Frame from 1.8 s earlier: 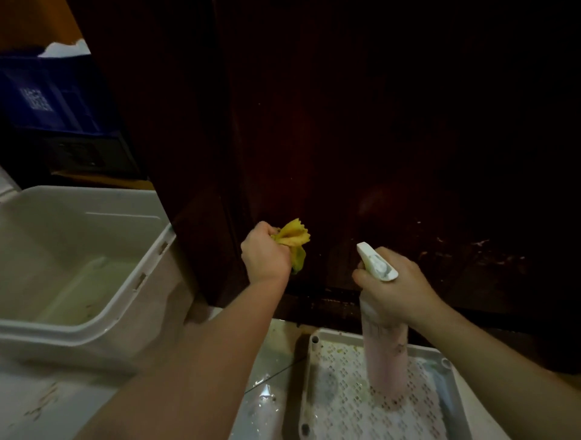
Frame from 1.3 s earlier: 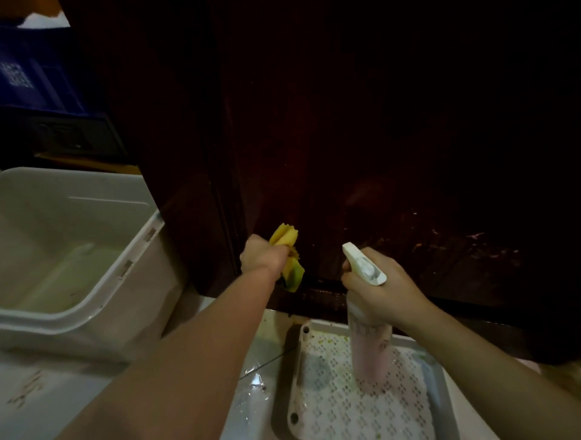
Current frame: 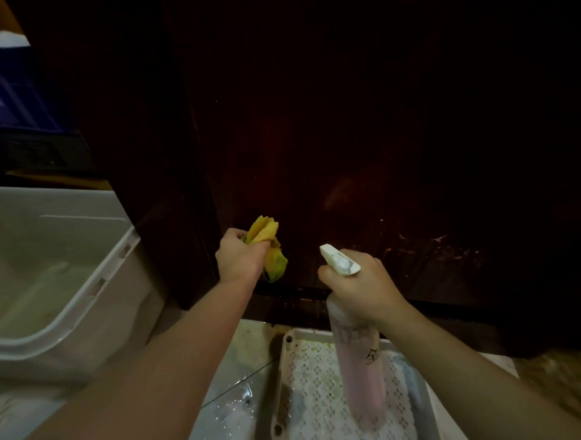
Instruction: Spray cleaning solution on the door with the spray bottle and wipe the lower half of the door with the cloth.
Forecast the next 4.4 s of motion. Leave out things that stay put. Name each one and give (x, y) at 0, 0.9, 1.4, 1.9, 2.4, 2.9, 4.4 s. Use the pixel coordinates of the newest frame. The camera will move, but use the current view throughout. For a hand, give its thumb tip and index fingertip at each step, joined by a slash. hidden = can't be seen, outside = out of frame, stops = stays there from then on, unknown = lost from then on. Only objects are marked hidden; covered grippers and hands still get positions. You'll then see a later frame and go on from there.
yellow cleaning cloth: (268, 243) (252, 237) (288, 232) (299, 235) (351, 233) (349, 264) (352, 233)
pink spray bottle with white nozzle: (355, 343) (344, 340) (368, 358) (386, 362) (396, 365) (425, 367) (445, 337)
left hand: (265, 234)/(248, 229) (250, 226)/(237, 222) (291, 223)/(282, 216) (300, 224)/(291, 219) (326, 229)/(341, 224) (340, 269)/(342, 253) (353, 234)/(337, 204)
right hand: (320, 268)/(336, 282) (319, 275)/(333, 286) (334, 290)/(348, 299) (344, 299)/(361, 305) (362, 293)/(377, 301) (382, 294)/(398, 302) (415, 270)/(425, 276)

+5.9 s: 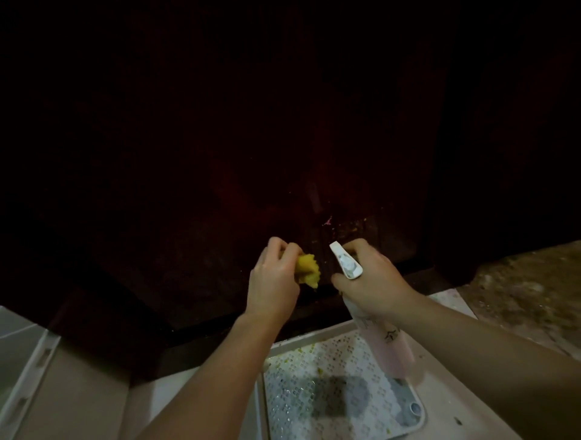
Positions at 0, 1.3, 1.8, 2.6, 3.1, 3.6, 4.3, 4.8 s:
yellow cleaning cloth: (307, 269) (292, 252) (330, 196) (348, 233) (332, 243) (339, 236) (345, 260) (375, 214)
pink spray bottle with white nozzle: (374, 319) (390, 312) (398, 308) (367, 315) (375, 313) (372, 312) (391, 308) (395, 284)
left hand: (286, 272)/(299, 252) (281, 225)/(278, 216) (328, 212)/(323, 180) (337, 227)/(334, 226) (321, 245)/(325, 233) (324, 238)/(328, 226) (338, 259)/(338, 254) (364, 215)/(369, 207)
right hand: (330, 274)/(338, 258) (350, 250)/(366, 262) (355, 265)/(370, 268) (352, 270)/(359, 273) (359, 260)/(371, 273) (364, 257)/(377, 276) (382, 249)/(393, 265) (393, 229)/(409, 248)

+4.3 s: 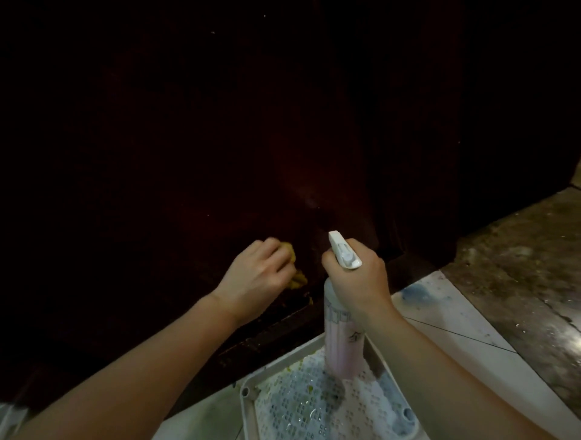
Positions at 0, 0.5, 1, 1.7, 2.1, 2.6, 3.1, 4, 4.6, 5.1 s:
yellow cleaning cloth: (294, 270) (306, 217) (325, 146) (321, 244) (272, 314) (242, 332) (214, 337) (231, 307) (237, 339) (198, 351)
pink spray bottle with white nozzle: (344, 314) (338, 289) (355, 299) (362, 317) (339, 336) (343, 334) (333, 340) (328, 344) (307, 346) (301, 346)
left hand: (285, 271)/(286, 265) (295, 220)/(298, 210) (316, 143)/(314, 135) (314, 244)/(313, 242) (256, 334)/(270, 308) (237, 316)/(230, 306) (206, 316)/(195, 310) (232, 292)/(220, 304) (216, 326)/(218, 328) (169, 334)/(164, 344)
right hand: (327, 251)/(337, 267) (329, 229)/(343, 247) (344, 232)/(342, 245) (353, 251)/(363, 270) (302, 290)/(304, 287) (283, 300)/(292, 296) (274, 317)/(282, 310) (281, 313)/(290, 319) (261, 317)/(266, 319) (246, 325)/(259, 323)

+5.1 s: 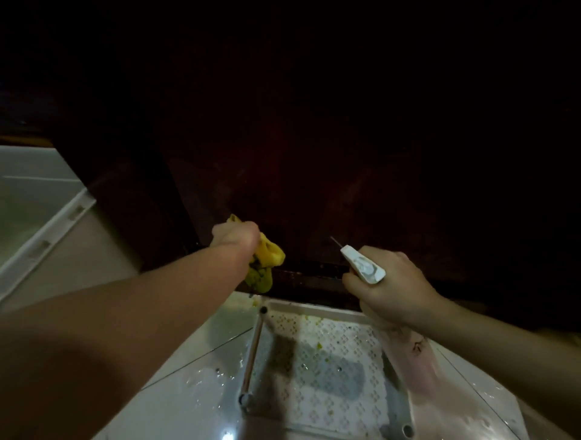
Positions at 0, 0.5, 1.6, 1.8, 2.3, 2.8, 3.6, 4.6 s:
yellow cleaning cloth: (262, 257) (208, 264) (181, 246) (181, 243) (185, 248) (196, 251) (214, 250) (228, 255)
pink spray bottle with white nozzle: (397, 330) (309, 331) (257, 291) (255, 287) (281, 315) (282, 321) (312, 323) (340, 337)
left hand: (250, 225)/(235, 229) (189, 239)/(179, 238) (162, 230)/(162, 224) (161, 226)/(161, 222) (171, 232)/(169, 226) (185, 234)/(183, 228) (208, 230)/(204, 228) (226, 240)/(220, 234)
right hand: (343, 272)/(362, 280) (271, 271)/(281, 275) (222, 234)/(237, 243) (218, 240)/(226, 240) (237, 271)/(250, 273) (242, 278)/(256, 280) (289, 269)/(302, 277) (284, 292)/(303, 299)

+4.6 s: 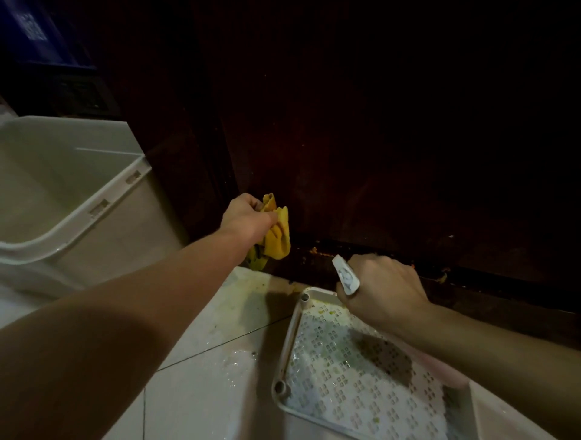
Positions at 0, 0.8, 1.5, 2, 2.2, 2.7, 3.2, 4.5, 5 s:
yellow cleaning cloth: (274, 231) (270, 234) (309, 241) (352, 245) (370, 252) (393, 258) (378, 255) (317, 256) (250, 240)
pink spray bottle with white nozzle: (399, 331) (387, 326) (407, 324) (461, 348) (485, 355) (493, 351) (484, 358) (460, 364) (358, 323)
left hand: (274, 214)/(267, 208) (270, 214)/(262, 211) (306, 218)/(292, 217) (358, 221)/(341, 215) (376, 230)/(363, 223) (399, 237)/(389, 228) (385, 235)/(374, 226) (312, 229)/(309, 228) (240, 227)/(234, 223)
right hand: (334, 274)/(356, 283) (325, 284)/(343, 284) (359, 266)/(381, 274) (435, 286)/(444, 289) (461, 285)/(486, 310) (464, 268)/(487, 292) (454, 274)/(477, 294) (417, 273)/(419, 281) (325, 253)/(345, 269)

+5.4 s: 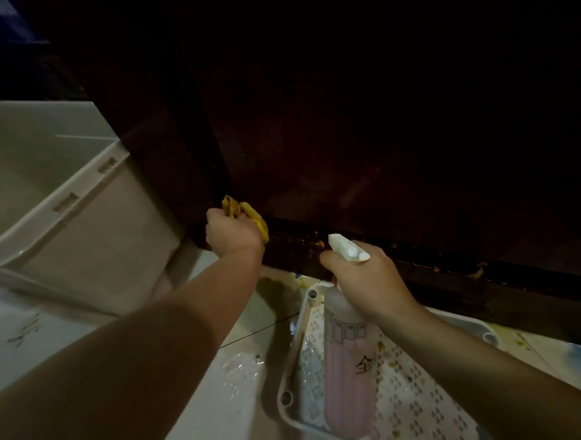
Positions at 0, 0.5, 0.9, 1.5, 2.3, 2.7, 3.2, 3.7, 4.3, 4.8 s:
yellow cleaning cloth: (249, 217) (341, 249) (300, 259) (310, 244) (428, 276) (370, 269) (379, 258) (403, 262) (455, 279) (447, 276)
pink spray bottle with white nozzle: (350, 336) (375, 346) (390, 355) (426, 368) (492, 383) (509, 398) (567, 412) outside outside outside
left hand: (235, 210)/(229, 211) (336, 237)/(335, 239) (292, 234)/(287, 239) (300, 219)/(292, 220) (417, 265)/(425, 266) (362, 246)/(354, 247) (370, 233)/(359, 232) (398, 243)/(387, 243) (433, 279)/(446, 271) (439, 265)/(430, 260)
right hand: (323, 253)/(343, 274) (344, 258)/(353, 274) (354, 269)/(376, 283) (381, 273)/(408, 294) (442, 282)/(461, 298) (451, 294)/(476, 313) (465, 290)/(495, 304) (477, 305)/(500, 318) (510, 315)/(534, 324) (496, 319)/(513, 319)

